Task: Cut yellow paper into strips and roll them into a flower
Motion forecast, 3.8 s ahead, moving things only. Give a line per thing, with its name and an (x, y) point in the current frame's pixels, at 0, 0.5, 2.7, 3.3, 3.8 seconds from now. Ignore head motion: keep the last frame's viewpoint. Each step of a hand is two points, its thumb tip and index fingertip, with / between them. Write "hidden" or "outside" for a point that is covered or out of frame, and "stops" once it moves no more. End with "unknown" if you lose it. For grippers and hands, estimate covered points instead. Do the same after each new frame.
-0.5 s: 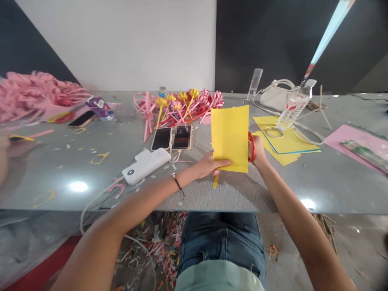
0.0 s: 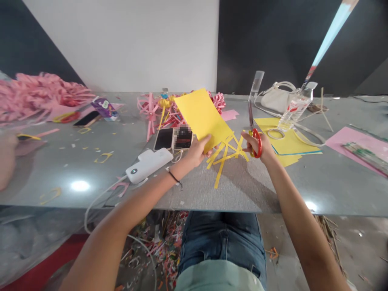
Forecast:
red and yellow handled scissors: (253, 133) (264, 140) (264, 157) stops
yellow paper sheet: (204, 119) (204, 125) (279, 132) (274, 136) (274, 136)
bunch of thin yellow paper strips: (227, 153) (227, 153) (231, 148) (228, 146) (213, 147)
left hand: (215, 136)/(214, 136) (204, 140)/(201, 134) (224, 160)/(230, 160) (222, 162)/(223, 162) (213, 153)/(209, 156)
right hand: (241, 133)/(251, 142) (262, 147)/(268, 146) (297, 131)/(300, 129) (246, 159)/(239, 150) (241, 154)/(240, 148)

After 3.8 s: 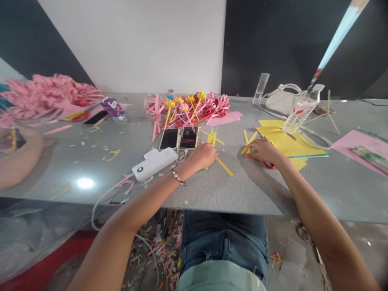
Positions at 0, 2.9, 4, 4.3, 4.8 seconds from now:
yellow paper sheet: (279, 138) (281, 144) (233, 142) (227, 155) (229, 159)
bunch of thin yellow paper strips: (218, 148) (229, 148) (216, 137) stops
left hand: (218, 154)/(214, 157) (225, 158)/(227, 157) (227, 146)/(228, 142) (222, 147)/(225, 144) (221, 155)/(230, 146)
right hand: (245, 156)/(245, 150) (288, 154)/(288, 148) (254, 121)/(244, 111) (240, 136)/(241, 131) (233, 142)/(238, 145)

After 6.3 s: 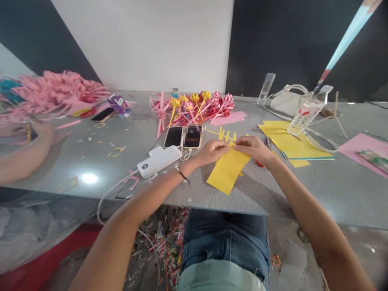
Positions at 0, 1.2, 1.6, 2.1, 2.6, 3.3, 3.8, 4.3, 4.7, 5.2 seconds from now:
red and yellow handled scissors: (264, 156) (264, 156) (264, 156) (264, 156) (266, 141) (251, 150) (253, 150) (252, 151) stops
yellow paper sheet: (229, 169) (224, 176) (223, 167) (220, 151) (216, 143) (213, 136) (214, 138) (217, 147) stops
left hand: (231, 148)/(221, 154) (232, 150)/(225, 154) (226, 140)/(220, 145) (225, 143)/(224, 145) (217, 133)/(218, 133) (211, 125)/(212, 126) (213, 129)/(214, 128) (221, 138)/(222, 137) stops
right hand: (233, 147)/(235, 149) (232, 152)/(232, 155) (242, 149)/(241, 152) (255, 147)/(265, 151) (259, 145)/(265, 146) (255, 149)/(253, 166) (255, 148)/(251, 166) unknown

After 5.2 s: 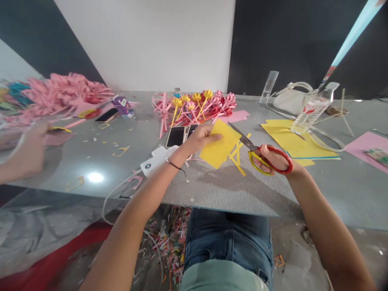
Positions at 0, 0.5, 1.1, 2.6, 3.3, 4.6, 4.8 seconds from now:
red and yellow handled scissors: (255, 150) (260, 151) (267, 153) (276, 143) (283, 134) (258, 146) (257, 146)
yellow paper sheet: (219, 144) (219, 145) (224, 149) (225, 160) (221, 159) (215, 167) (215, 167)
small yellow paper piece: hidden hidden hidden hidden (253, 139) (237, 158) (237, 158)
left hand: (222, 137)/(223, 136) (222, 138)/(222, 137) (227, 144)/(227, 142) (231, 152)/(230, 150) (226, 148)/(227, 145) (235, 152)/(236, 155) (237, 154)/(232, 160)

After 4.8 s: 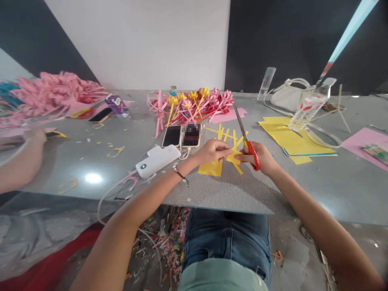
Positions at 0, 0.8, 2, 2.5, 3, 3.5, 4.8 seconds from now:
small yellow paper piece: (233, 157) (232, 161) (232, 158) (216, 127) (218, 128) (232, 150) (233, 157)
left hand: (233, 152)/(228, 158) (232, 154)/(228, 161) (235, 155)/(230, 160) (219, 129)/(219, 134) (220, 130)/(220, 135) (235, 155)/(227, 162) (235, 159)/(231, 164)
right hand: (235, 158)/(250, 154) (234, 158)/(247, 156) (236, 155)/(247, 153) (251, 144)/(250, 160) (243, 148)/(249, 156) (238, 155)/(249, 150) (237, 153)/(247, 149)

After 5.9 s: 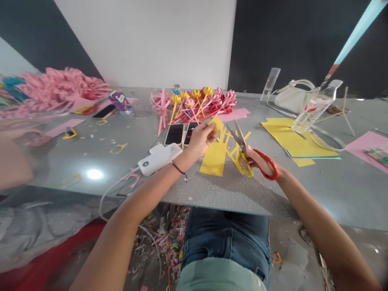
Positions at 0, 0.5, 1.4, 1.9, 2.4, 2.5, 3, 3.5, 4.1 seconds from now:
red and yellow handled scissors: (246, 151) (245, 153) (246, 151) (247, 152) (250, 151) (250, 151) (250, 150) (279, 143) (276, 160)
small yellow paper piece: (216, 124) (217, 125) (222, 128) (227, 133) (227, 132) (227, 132) (226, 131) (234, 145) (235, 149)
left hand: (217, 124)/(214, 128) (216, 124)/(214, 129) (225, 131)/(223, 131) (229, 134)/(227, 136) (228, 134)/(226, 136) (228, 134)/(226, 136) (227, 132)/(225, 135) (235, 146)/(233, 148) (237, 148)/(232, 152)
right hand: (246, 149)/(247, 167) (246, 149)/(247, 168) (247, 148)/(246, 167) (250, 147)/(245, 166) (256, 144)/(249, 166) (256, 144)/(250, 167) (250, 147)/(255, 165) (269, 138)/(280, 149) (254, 146)/(256, 143)

